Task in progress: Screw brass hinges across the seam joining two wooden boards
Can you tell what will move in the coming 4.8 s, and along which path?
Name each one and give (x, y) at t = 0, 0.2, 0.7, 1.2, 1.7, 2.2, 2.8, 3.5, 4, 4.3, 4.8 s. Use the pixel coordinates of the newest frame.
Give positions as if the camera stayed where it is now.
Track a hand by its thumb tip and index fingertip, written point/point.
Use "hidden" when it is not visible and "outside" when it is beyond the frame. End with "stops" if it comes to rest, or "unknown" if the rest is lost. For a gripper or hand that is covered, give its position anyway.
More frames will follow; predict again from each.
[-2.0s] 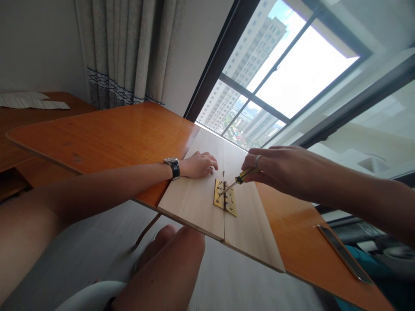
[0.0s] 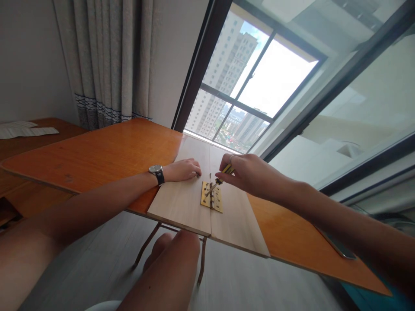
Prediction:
yellow and black screwdriver: (220, 180) (221, 176) (220, 176) (223, 177) (236, 176) (251, 197) (252, 194) (241, 184) (236, 181) (235, 181) (232, 181)
left hand: (196, 175)/(199, 179) (195, 174)/(199, 179) (196, 174)/(198, 179) (195, 175)/(197, 179) (200, 179)/(205, 182) (204, 195)/(207, 202) (209, 200)/(211, 204) (205, 201)/(212, 198) (205, 202)/(214, 196) (205, 202)/(212, 198) (205, 202)/(208, 202)
right hand: (217, 176)/(221, 174) (220, 170)/(218, 162) (215, 170)/(220, 170) (223, 173)/(225, 173) (239, 168)/(244, 171) (259, 185)/(260, 190) (260, 184)/(261, 187) (248, 177)/(250, 174) (240, 173)/(244, 174) (239, 172)/(245, 175) (238, 180)/(234, 173)

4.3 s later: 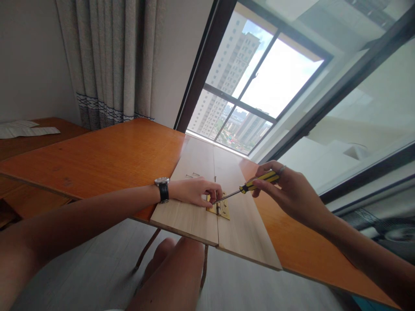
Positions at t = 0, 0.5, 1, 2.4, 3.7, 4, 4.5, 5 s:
yellow and black screwdriver: (246, 187) (242, 188) (234, 185) (233, 186) (233, 188) (233, 188) (232, 190) (231, 192)
left hand: (211, 208)/(219, 204) (211, 209)/(215, 208) (216, 207)/(215, 209) (218, 206)/(219, 213) (219, 208)/(219, 214) stops
right hand: (251, 179)/(256, 181) (250, 187)/(244, 179) (232, 180)/(235, 176) (242, 175)/(234, 172) (235, 184)/(239, 179) (243, 191)/(229, 171) (230, 188)/(235, 176) (236, 189)/(231, 179)

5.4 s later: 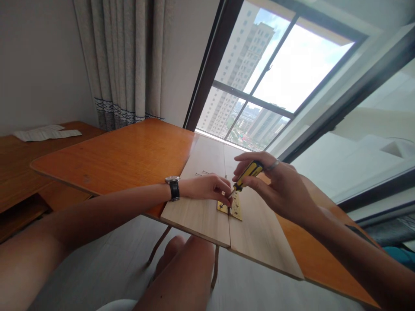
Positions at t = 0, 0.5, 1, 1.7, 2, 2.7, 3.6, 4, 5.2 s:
yellow and black screwdriver: (239, 185) (243, 184) (245, 181) (251, 178) (256, 179) (252, 178) (251, 178) (250, 178) (246, 176)
right hand: (239, 179)/(235, 161) (240, 176)/(241, 162) (240, 179)/(246, 163) (252, 181)/(249, 166) (263, 175)/(247, 161) (260, 171)/(239, 168) (251, 180)/(244, 170) (254, 178)/(242, 169) (250, 179)/(235, 180)

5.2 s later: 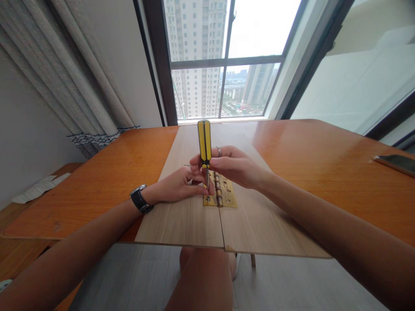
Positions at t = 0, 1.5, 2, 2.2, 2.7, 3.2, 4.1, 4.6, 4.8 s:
left hand: (213, 194)/(211, 198) (210, 196)/(212, 198) (211, 195)/(214, 196) (209, 190)/(212, 190) (198, 164)/(202, 173) (203, 175)/(205, 179) (213, 194)/(209, 196) (211, 193)/(206, 194) (211, 192)/(200, 195)
right hand: (208, 162)/(197, 168) (210, 171)/(201, 169) (211, 164)/(198, 165) (211, 167)/(203, 167) (216, 168)/(207, 164) (207, 165)/(200, 164) (209, 165)/(195, 167) (205, 176)/(202, 171) (212, 162)/(198, 170)

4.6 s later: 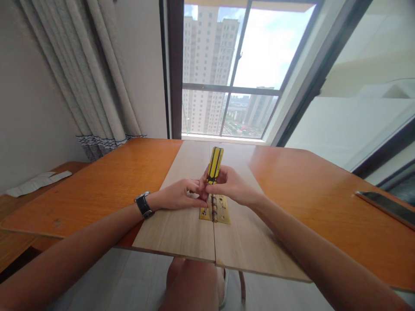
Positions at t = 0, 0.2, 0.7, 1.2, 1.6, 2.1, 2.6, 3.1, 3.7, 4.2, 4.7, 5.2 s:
yellow and black screwdriver: (211, 180) (212, 178) (217, 176) (230, 160) (217, 168) (211, 177) (211, 178) (211, 177) (209, 179) (211, 183) (211, 182) (215, 184)
left hand: (208, 207)/(204, 208) (208, 207)/(198, 208) (205, 187)/(203, 193) (196, 193)/(199, 188) (196, 188)/(201, 194) (192, 185)/(199, 181) (195, 186)/(198, 184) (196, 186)/(198, 187) (184, 172)/(196, 172) (175, 157)/(186, 158) (190, 177)/(197, 176) (190, 181)/(198, 183)
right hand: (206, 191)/(203, 186) (213, 180)/(200, 185) (211, 179)/(210, 180) (230, 147)/(221, 154) (218, 157)/(210, 164) (211, 171)/(204, 172) (209, 176)/(200, 173) (210, 176)/(197, 169) (206, 181)/(217, 137) (220, 170)/(219, 152) (215, 171)/(223, 136) (214, 176)/(220, 156)

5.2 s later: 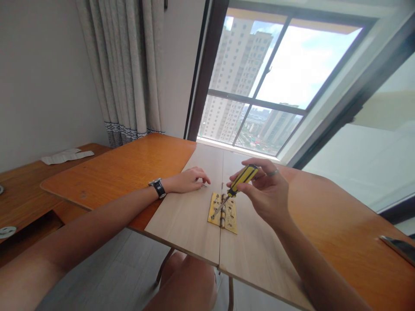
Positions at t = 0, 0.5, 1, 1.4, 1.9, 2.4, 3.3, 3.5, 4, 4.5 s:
yellow and black screwdriver: (233, 191) (241, 191) (259, 187) (265, 175) (247, 189) (240, 194) (253, 186) (249, 190) (248, 191) (285, 205)
small metal screw: hidden hidden hidden (230, 183) (228, 185) (228, 179) (231, 195) stops
left hand: (203, 184)/(210, 187) (207, 186)/(210, 189) (216, 184)/(217, 190) (231, 181)/(229, 184) (230, 184)/(224, 183) (230, 179)/(224, 177) (231, 192)/(230, 193) stops
right hand: (233, 183)/(242, 165) (229, 182)/(248, 176) (271, 165)/(276, 167) (279, 153)/(273, 162) (247, 164)/(243, 166) (233, 169)/(228, 173) (255, 161)/(248, 162) (247, 164)/(241, 166) (244, 165)/(238, 166) (257, 196)/(254, 193)

